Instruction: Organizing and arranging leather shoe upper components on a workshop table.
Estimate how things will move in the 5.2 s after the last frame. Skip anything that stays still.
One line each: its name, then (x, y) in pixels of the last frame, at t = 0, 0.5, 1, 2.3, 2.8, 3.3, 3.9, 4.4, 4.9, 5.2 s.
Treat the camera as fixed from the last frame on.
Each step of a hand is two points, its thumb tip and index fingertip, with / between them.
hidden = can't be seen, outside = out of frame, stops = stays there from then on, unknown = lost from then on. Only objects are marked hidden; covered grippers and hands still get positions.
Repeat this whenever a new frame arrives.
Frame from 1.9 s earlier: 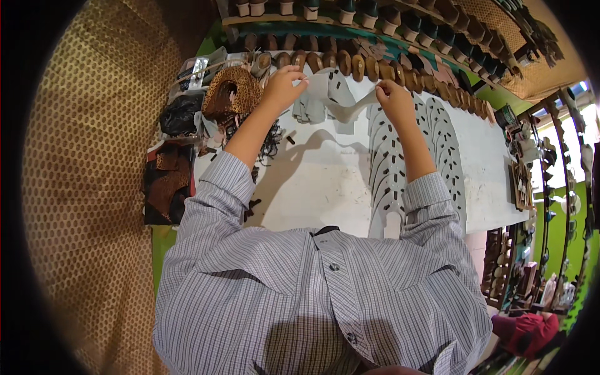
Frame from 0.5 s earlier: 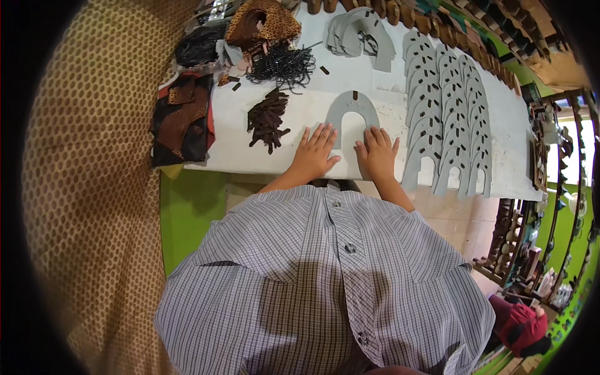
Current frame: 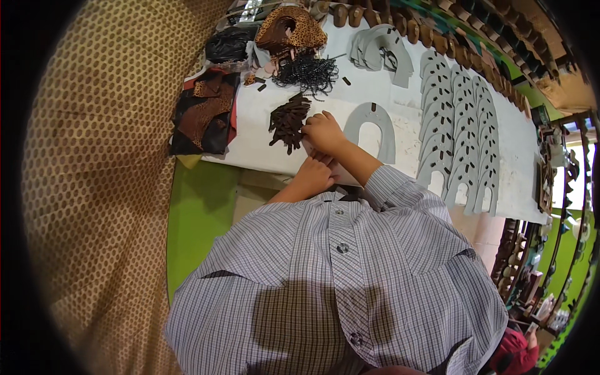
small dark brown strip: (305, 125) (336, 130) (383, 121) (381, 123) hidden hidden hidden hidden hidden hidden
left hand: (336, 179)/(335, 160) (338, 175)/(339, 157) (353, 136)/(351, 120) (372, 124)/(363, 115) (373, 121)/(365, 112) (376, 120)/(367, 110) (371, 121)/(371, 118) (371, 123)/(367, 121) stops
right hand: (307, 138)/(306, 134) (343, 133)/(343, 131) (387, 128)/(386, 121) (382, 133)/(380, 125) (381, 131)/(379, 124) (376, 134)/(379, 126) (376, 136)/(381, 128) stops

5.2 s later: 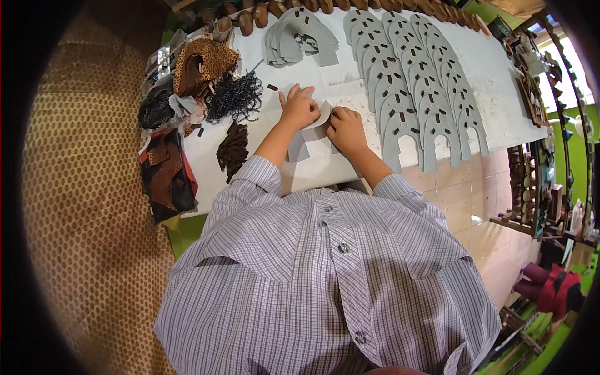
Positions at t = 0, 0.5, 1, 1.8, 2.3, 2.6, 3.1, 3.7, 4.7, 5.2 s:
left hand: (315, 112)/(314, 114) (315, 113)/(314, 112) (313, 111)/(312, 111) (328, 110)/(318, 111) (316, 109)/(313, 108) (316, 104)/(313, 102) (319, 106)/(311, 91) (317, 106)/(310, 103) (318, 109)/(316, 107) (313, 110)/(314, 108)

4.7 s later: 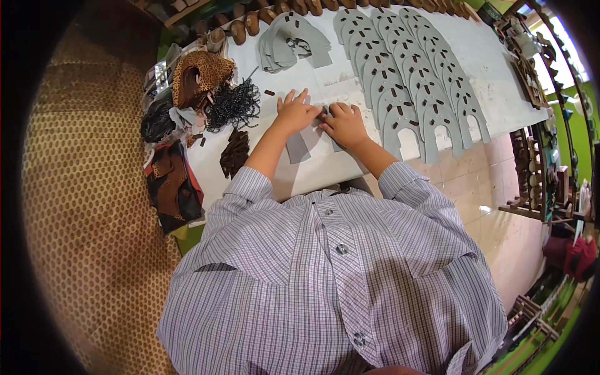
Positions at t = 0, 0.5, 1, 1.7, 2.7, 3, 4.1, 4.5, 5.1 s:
gray U-shaped leather upper: (320, 114) (315, 112) (318, 112) (319, 116) (315, 113) (314, 112) (308, 107) stops
left hand: (315, 111)/(313, 108) (311, 112)/(311, 109) (313, 115)/(310, 115) (311, 118)/(310, 116) (306, 113)/(305, 112) (314, 104)/(305, 108) (319, 132)/(314, 112) (320, 134)/(312, 113) (311, 180)/(298, 157)
right hand: (321, 127)/(322, 117) (322, 126)/(321, 116) (325, 124)/(324, 118) (329, 126)/(328, 120) (324, 126)/(320, 117) (324, 125)/(320, 117) (325, 124)/(323, 110) (322, 125)/(320, 109) (289, 146)/(285, 136)

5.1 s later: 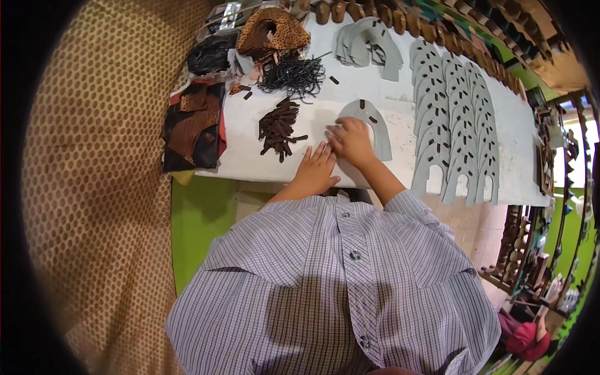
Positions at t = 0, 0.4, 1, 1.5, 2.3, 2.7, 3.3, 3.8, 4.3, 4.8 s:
gray U-shaped leather upper: (364, 112) (364, 112) (364, 112) (357, 110) (355, 112) (356, 112) (353, 117) stops
small dark brown strip: (300, 138) (300, 137) (338, 125) (343, 122) (349, 118) hidden hidden hidden hidden hidden
left hand: (337, 177)/(334, 150) (318, 182)/(316, 167) (334, 128)/(336, 124) (346, 120)/(346, 118) (347, 122)/(349, 118) (348, 125)/(350, 119) (342, 129)/(347, 123) (342, 129)/(346, 125) (339, 132)/(343, 125) (341, 128)/(347, 118)
right hand: (332, 136)/(332, 126) (303, 137)/(303, 135) (341, 131)/(343, 129) (360, 119)/(365, 94) (355, 120)/(361, 117) (354, 120)/(360, 119) (355, 116)/(356, 116) (356, 116)/(357, 115) (356, 116)/(359, 115) (359, 112)/(362, 110)

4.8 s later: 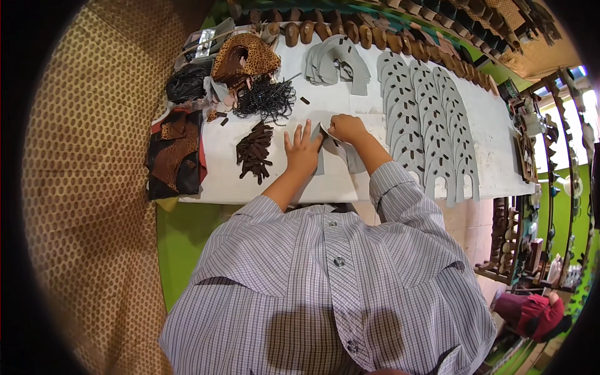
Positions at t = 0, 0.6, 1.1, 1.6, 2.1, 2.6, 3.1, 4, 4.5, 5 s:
gray U-shaped leather upper: (325, 133) (330, 126) (332, 129) (333, 130) (336, 129) (434, 183) (473, 157) (463, 86) stops
small dark brown strip: hidden hidden hidden (345, 134) (348, 134) hidden hidden (470, 92) stops
small dark brown strip: hidden (324, 133) (323, 133) (323, 134) (326, 134) hidden hidden (461, 87) stops
left hand: (315, 146)/(321, 135) (312, 146)/(323, 133) (315, 155)/(317, 140) (313, 173)/(312, 169) (314, 161)/(315, 157) (420, 158)/(418, 154) (480, 123)/(476, 119) (454, 104)/(454, 104) (446, 115)/(446, 107) (386, 101)/(380, 92)
right hand: (332, 128)/(335, 127) (333, 127)/(337, 116) (340, 149)/(343, 137) (348, 171)/(352, 162) (357, 169)/(357, 164) (452, 187)/(453, 182) (500, 144)/(497, 139) (475, 111)/(473, 110) (469, 120)/(466, 110) (440, 111)/(437, 97)

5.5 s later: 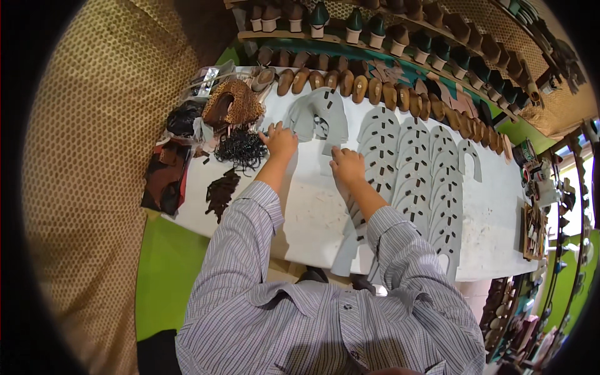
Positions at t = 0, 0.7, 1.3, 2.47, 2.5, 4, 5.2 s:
gray U-shaped leather upper: (324, 99) (310, 163) (305, 193) (302, 193) (302, 193) (309, 191) (314, 191)
small dark brown strip: hidden hidden hidden (237, 174) (239, 174) (312, 201) (319, 196)
left hand: (295, 135)/(289, 131) (281, 185)/(279, 187) (306, 225)/(304, 204) (258, 238)/(260, 233) (260, 237)/(262, 232) (303, 202)/(305, 198) (313, 198)/(306, 186)
right hand: (334, 163)/(335, 150) (332, 189)/(329, 184) (305, 227)/(312, 208) (237, 177)/(239, 174) (240, 178)/(243, 176) (314, 204)/(316, 203) (320, 196)/(326, 197)

